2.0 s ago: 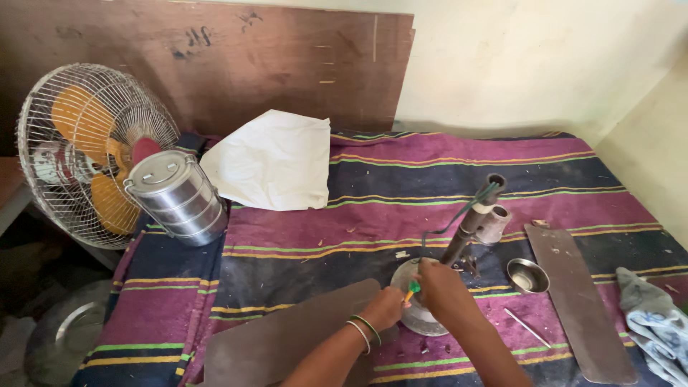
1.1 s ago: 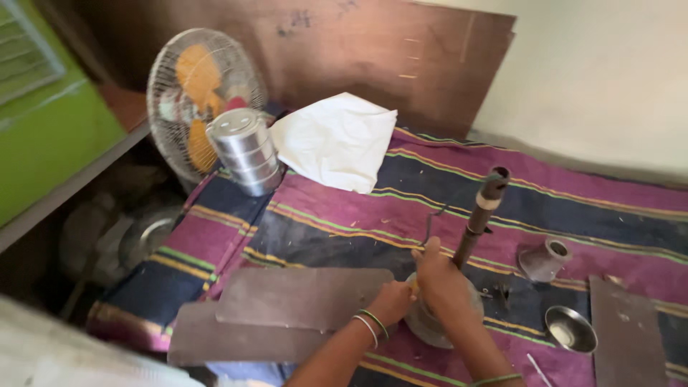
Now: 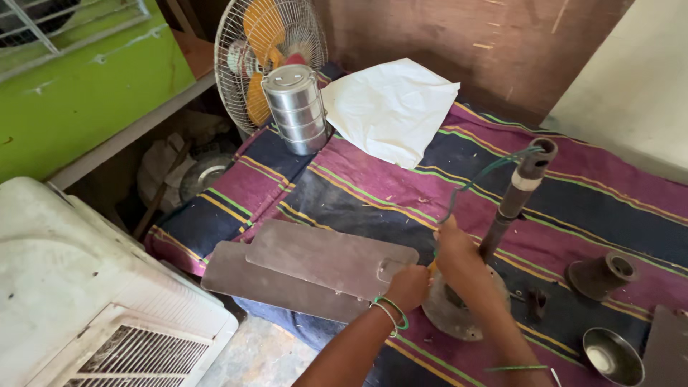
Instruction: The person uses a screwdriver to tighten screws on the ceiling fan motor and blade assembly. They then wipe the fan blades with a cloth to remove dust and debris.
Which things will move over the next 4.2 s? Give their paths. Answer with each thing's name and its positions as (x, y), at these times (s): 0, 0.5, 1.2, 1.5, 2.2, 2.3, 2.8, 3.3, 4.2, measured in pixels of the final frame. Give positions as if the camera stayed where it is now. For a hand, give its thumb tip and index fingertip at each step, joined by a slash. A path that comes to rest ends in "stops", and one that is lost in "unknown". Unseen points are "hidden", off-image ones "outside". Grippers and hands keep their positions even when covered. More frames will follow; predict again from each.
right hand: (441, 238)/(443, 232) (440, 238)/(447, 234) (444, 238)/(467, 232) (443, 246)/(452, 254) (454, 258)/(449, 248) (456, 260)/(449, 248) (445, 258)/(448, 250) (429, 251)/(436, 248) (432, 260)/(427, 251)

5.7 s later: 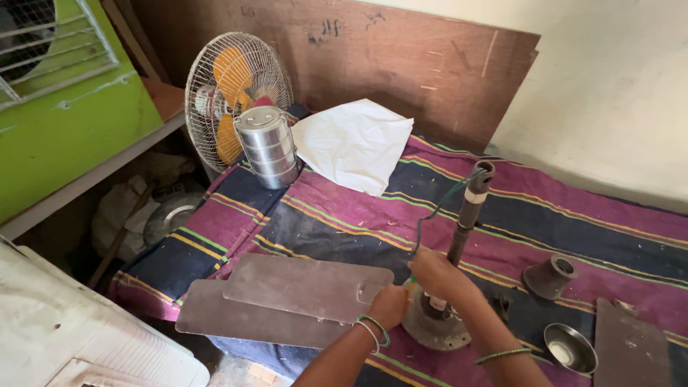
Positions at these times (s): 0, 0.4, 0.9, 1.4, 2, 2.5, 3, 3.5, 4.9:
right hand: (410, 265)/(418, 265) (420, 277)/(423, 276) (412, 268)/(427, 262) (432, 278)/(427, 271) (432, 282)/(419, 270) (418, 276)/(405, 263) (409, 266)/(422, 270) (422, 274)/(416, 265) (421, 261)/(420, 259)

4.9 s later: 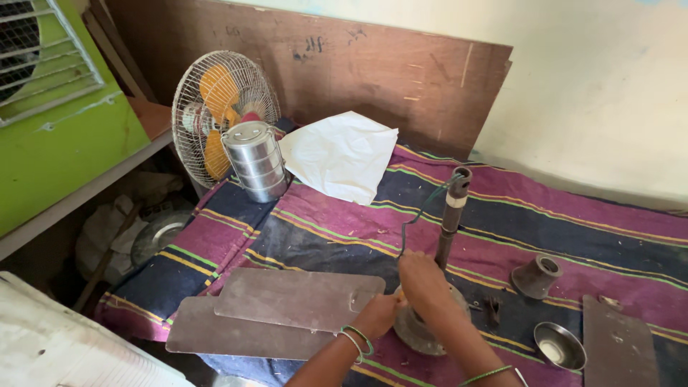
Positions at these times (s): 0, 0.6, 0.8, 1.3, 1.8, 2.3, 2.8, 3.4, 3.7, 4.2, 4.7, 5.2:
right hand: (409, 267)/(409, 264) (411, 277)/(397, 268) (412, 281)/(398, 271) (398, 275)/(398, 264) (402, 273)/(408, 269) (420, 288)/(399, 270) (406, 294)/(395, 281) (415, 279)/(411, 276) (412, 279)/(407, 273) (411, 283)/(405, 280) (403, 292)/(397, 285) (414, 282)/(410, 278)

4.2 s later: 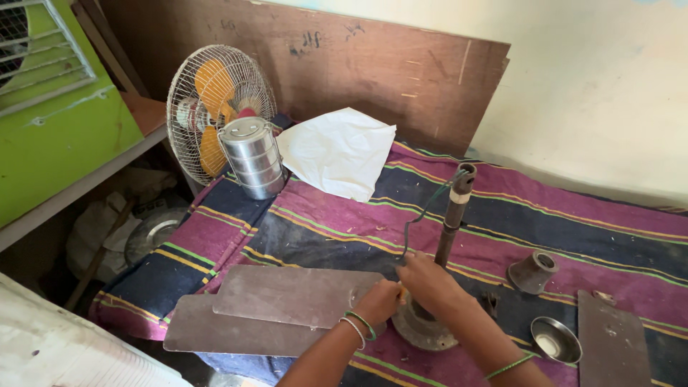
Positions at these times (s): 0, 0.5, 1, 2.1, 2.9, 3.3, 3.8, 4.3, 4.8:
right hand: (411, 279)/(405, 275) (404, 287)/(398, 281) (414, 277)/(409, 274) (414, 293)/(403, 281) (412, 282)/(408, 279) (418, 289)/(411, 282) (409, 291)/(403, 284) (404, 277)/(413, 276) (409, 287)/(403, 277)

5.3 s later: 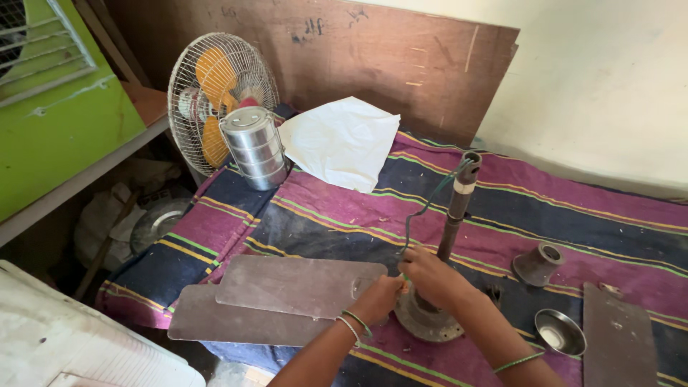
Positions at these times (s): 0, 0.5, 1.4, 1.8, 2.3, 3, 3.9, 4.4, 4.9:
screwdriver with green and yellow handle: (403, 282) (397, 276) (400, 285) (408, 282) (405, 278) (408, 281) (408, 274) (406, 268) (413, 261)
left hand: (401, 288)/(402, 288) (401, 284)/(400, 286) (396, 296)/(397, 289) (393, 305)/(394, 297) (391, 305)/(390, 300) (396, 300)/(393, 300) (400, 297)/(391, 295) (395, 293)/(391, 289) (393, 272)/(393, 268)
right hand: (418, 279)/(403, 273) (402, 277)/(405, 271) (413, 285)/(404, 282) (430, 281)/(420, 269) (432, 276)/(421, 266) (432, 278)/(423, 268) (433, 273)/(426, 262) (428, 269)/(424, 258) (434, 277)/(428, 254)

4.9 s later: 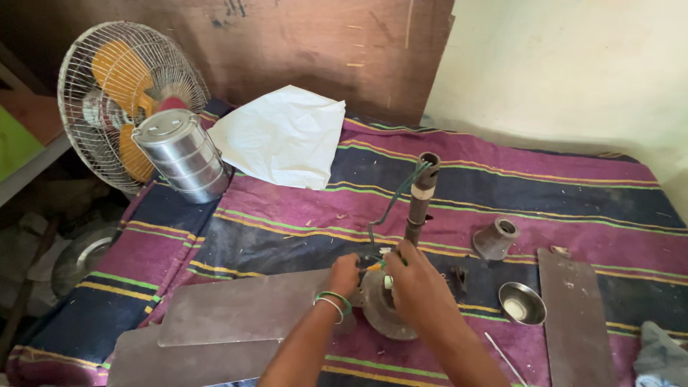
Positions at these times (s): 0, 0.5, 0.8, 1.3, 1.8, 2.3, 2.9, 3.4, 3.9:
screwdriver with green and yellow handle: (375, 268) (372, 281) (383, 300) (400, 310) (478, 330) (498, 330) (456, 260) (420, 222) (416, 227)
ceiling fan motor with downrod: (411, 242) (411, 242) (411, 242) (411, 242) (414, 268) (458, 260) (459, 263) (447, 263) (420, 270)
left hand: (358, 268)/(358, 264) (356, 294)/(355, 276) (351, 293)/(352, 273) (379, 334)/(380, 307) (388, 299)/(382, 270) (437, 252)/(422, 250) (427, 247)/(414, 241) (333, 304)/(327, 310) (319, 297)/(323, 299)
right hand: (399, 281)/(389, 258) (394, 291)/(387, 278) (395, 295)/(397, 285) (418, 312)/(424, 300) (523, 320)/(518, 323) (550, 303)/(535, 304) (435, 248)/(441, 232) (409, 216)/(415, 220) (402, 219)/(412, 221)

